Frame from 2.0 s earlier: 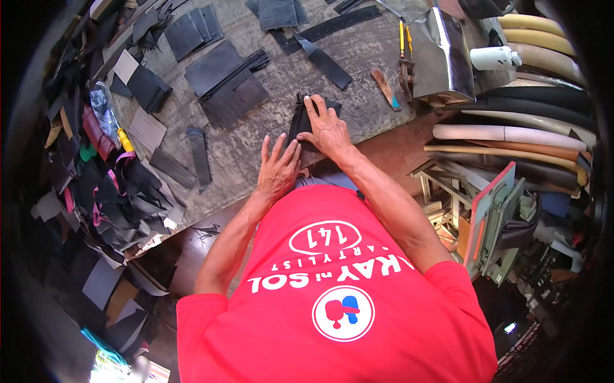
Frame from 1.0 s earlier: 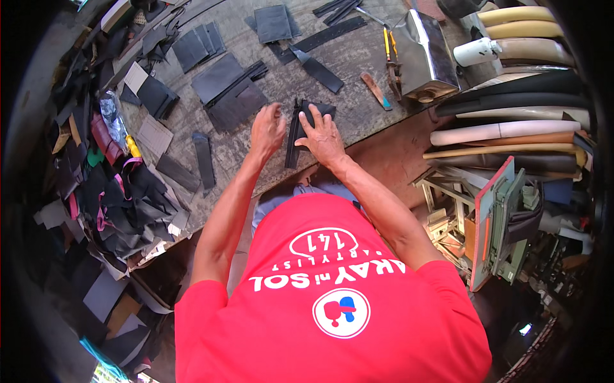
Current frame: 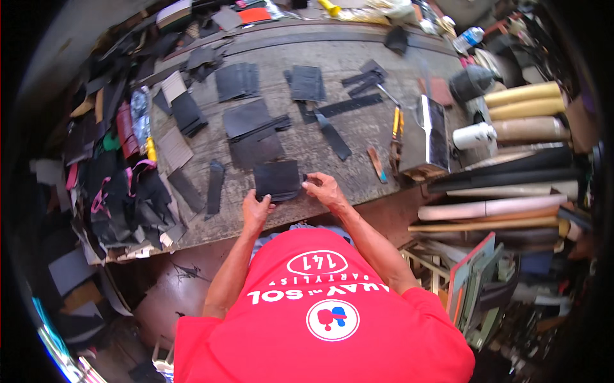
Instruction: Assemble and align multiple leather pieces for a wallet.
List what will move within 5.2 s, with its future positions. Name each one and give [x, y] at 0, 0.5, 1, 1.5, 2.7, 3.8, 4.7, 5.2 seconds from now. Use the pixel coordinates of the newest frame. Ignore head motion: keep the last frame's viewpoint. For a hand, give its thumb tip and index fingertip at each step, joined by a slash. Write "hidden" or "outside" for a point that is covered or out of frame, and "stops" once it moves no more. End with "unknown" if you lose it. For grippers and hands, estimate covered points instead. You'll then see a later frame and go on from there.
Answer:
black leather card-slot panel: [231, 82] [231, 82] [227, 84] [248, 126] [289, 220] [288, 218] [286, 217] [282, 220]
left hand: [269, 195]/[267, 192] [246, 167]/[234, 162] [239, 97]/[230, 93] [225, 115]/[231, 116] [269, 217]/[266, 215] [267, 214]/[263, 213] stops
right hand: [304, 184]/[306, 178] [317, 197]/[320, 184] [347, 195]/[350, 193] [297, 143]/[304, 119] [307, 204]/[310, 204] [304, 204]/[308, 205] [304, 211]/[302, 197] [292, 230]/[285, 203]

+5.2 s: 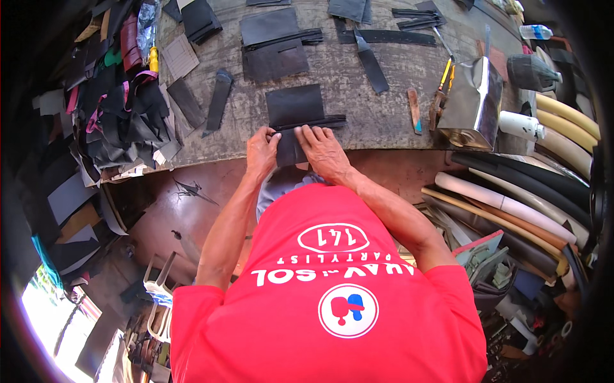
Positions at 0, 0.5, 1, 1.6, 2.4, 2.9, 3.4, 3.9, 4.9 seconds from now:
black leather panel with attached zipper: [296, 106] [297, 106] [317, 104] stops
black leather card-slot panel: [293, 147] [304, 145] [350, 128] stops
left hand: [280, 135]/[275, 133] [283, 138]/[281, 139] [298, 136]/[301, 135] [311, 140]/[319, 128] [305, 140]/[315, 131] [303, 139]/[314, 133] [303, 142]/[313, 134] [298, 144]/[310, 137] [291, 144]/[308, 139]
right hand: [302, 161]/[300, 128] [327, 153]/[329, 129] [328, 148]/[330, 130] [333, 134]/[335, 127] [322, 139]/[326, 130] [321, 139]/[325, 131] [322, 141]/[323, 131] [321, 139]/[322, 131] [317, 142]/[317, 133]

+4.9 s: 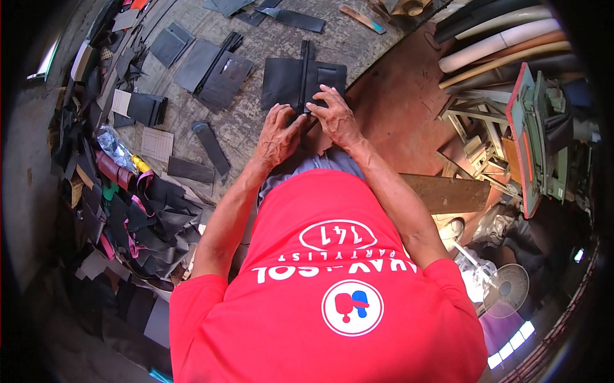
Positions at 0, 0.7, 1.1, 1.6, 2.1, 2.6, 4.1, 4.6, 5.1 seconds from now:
black leather card-slot panel: [329, 80] [330, 80] [329, 82] [330, 78] [334, 84] [329, 104] [324, 116] stops
left hand: [298, 131]/[306, 115] [298, 134]/[306, 117] [291, 136]/[295, 115] [306, 126]/[307, 107] [314, 122]/[312, 105] [320, 113]/[310, 93] [319, 110]/[293, 108] unknown
right hand: [316, 112]/[309, 105] [318, 119]/[309, 106] [326, 123]/[310, 106] [315, 110]/[309, 92] [312, 99]/[311, 72] [327, 99]/[314, 82] [333, 108]/[322, 104] [338, 106]/[329, 101] [333, 109]/[325, 103]

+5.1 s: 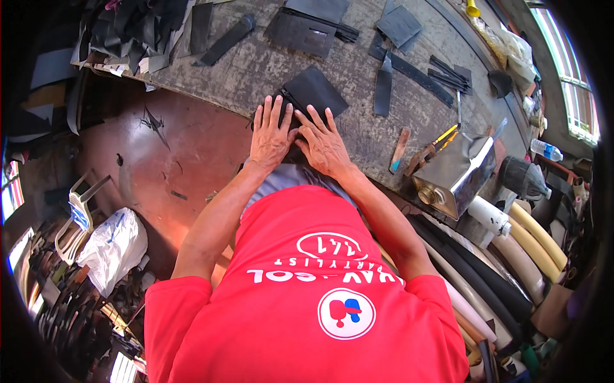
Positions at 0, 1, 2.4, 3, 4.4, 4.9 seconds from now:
black leather panel with attached zipper: [315, 94] [314, 95] [319, 102] [319, 103] [323, 0] [323, 0]
black leather card-slot panel: [295, 142] [297, 140] [291, 134] [289, 132] [303, 32] [303, 25]
right hand: [301, 144]/[305, 135] [303, 152]/[308, 142] [309, 150]/[326, 133] [303, 158]/[315, 138] [348, 119]/[355, 106] [444, 89]/[451, 101]

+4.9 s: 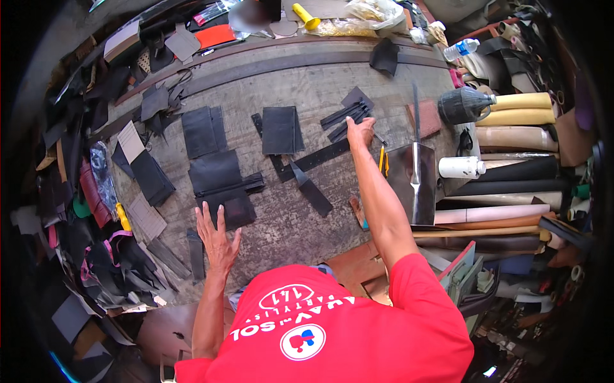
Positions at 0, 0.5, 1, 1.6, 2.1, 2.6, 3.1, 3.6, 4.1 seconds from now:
black zipper strip: [345, 127] [353, 147] [284, 237] [263, 248] [265, 268] [265, 268] [266, 262] stops
plain black leather panel: [279, 130] [279, 130] [279, 130] [284, 126] [270, 179] [285, 278] [277, 260] stops
left hand: [238, 230]/[222, 205] [274, 223]/[268, 202] [262, 246]/[260, 241] [243, 253]/[229, 247] [257, 234]/[244, 215] [275, 265]/[275, 260] [280, 237]/[274, 236] stops
right hand: [350, 119]/[364, 120] [358, 136]/[360, 136] [299, 229]/[307, 218] [291, 134]/[308, 127] [271, 180]/[272, 162] [292, 260]/[293, 252] [290, 243]/[293, 240] [290, 243]/[294, 241] [290, 248]/[289, 235]

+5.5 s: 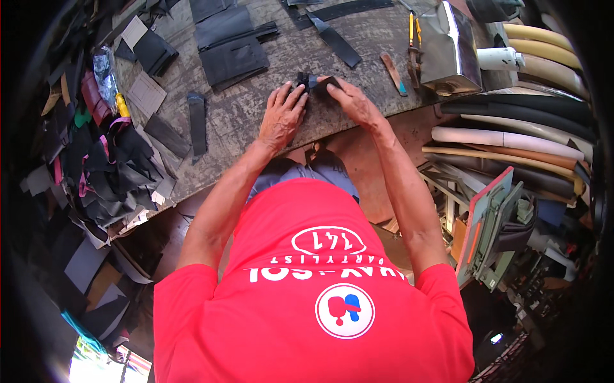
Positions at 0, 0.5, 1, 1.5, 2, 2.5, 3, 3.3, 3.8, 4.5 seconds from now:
black zipper strip: [301, 91] [307, 90] [306, 92] [307, 95] [304, 99] [304, 102] [304, 103] stops
left hand: [303, 111]/[306, 94] [302, 114]/[305, 97] [303, 117]/[305, 98] [304, 119]/[305, 99] [301, 130]/[302, 108] [305, 134]/[304, 111] [303, 137]/[302, 115] [302, 145]/[301, 123] [300, 150]/[299, 126] [299, 154]/[300, 132]
right hand: [328, 90]/[320, 81] [324, 112]/[316, 81] [329, 104]/[313, 89] [325, 111]/[313, 93] [318, 118]/[311, 96] [315, 115]/[314, 100] [312, 119]/[311, 105] [310, 125]/[310, 109] [308, 126]/[311, 119] [308, 128]/[311, 118]

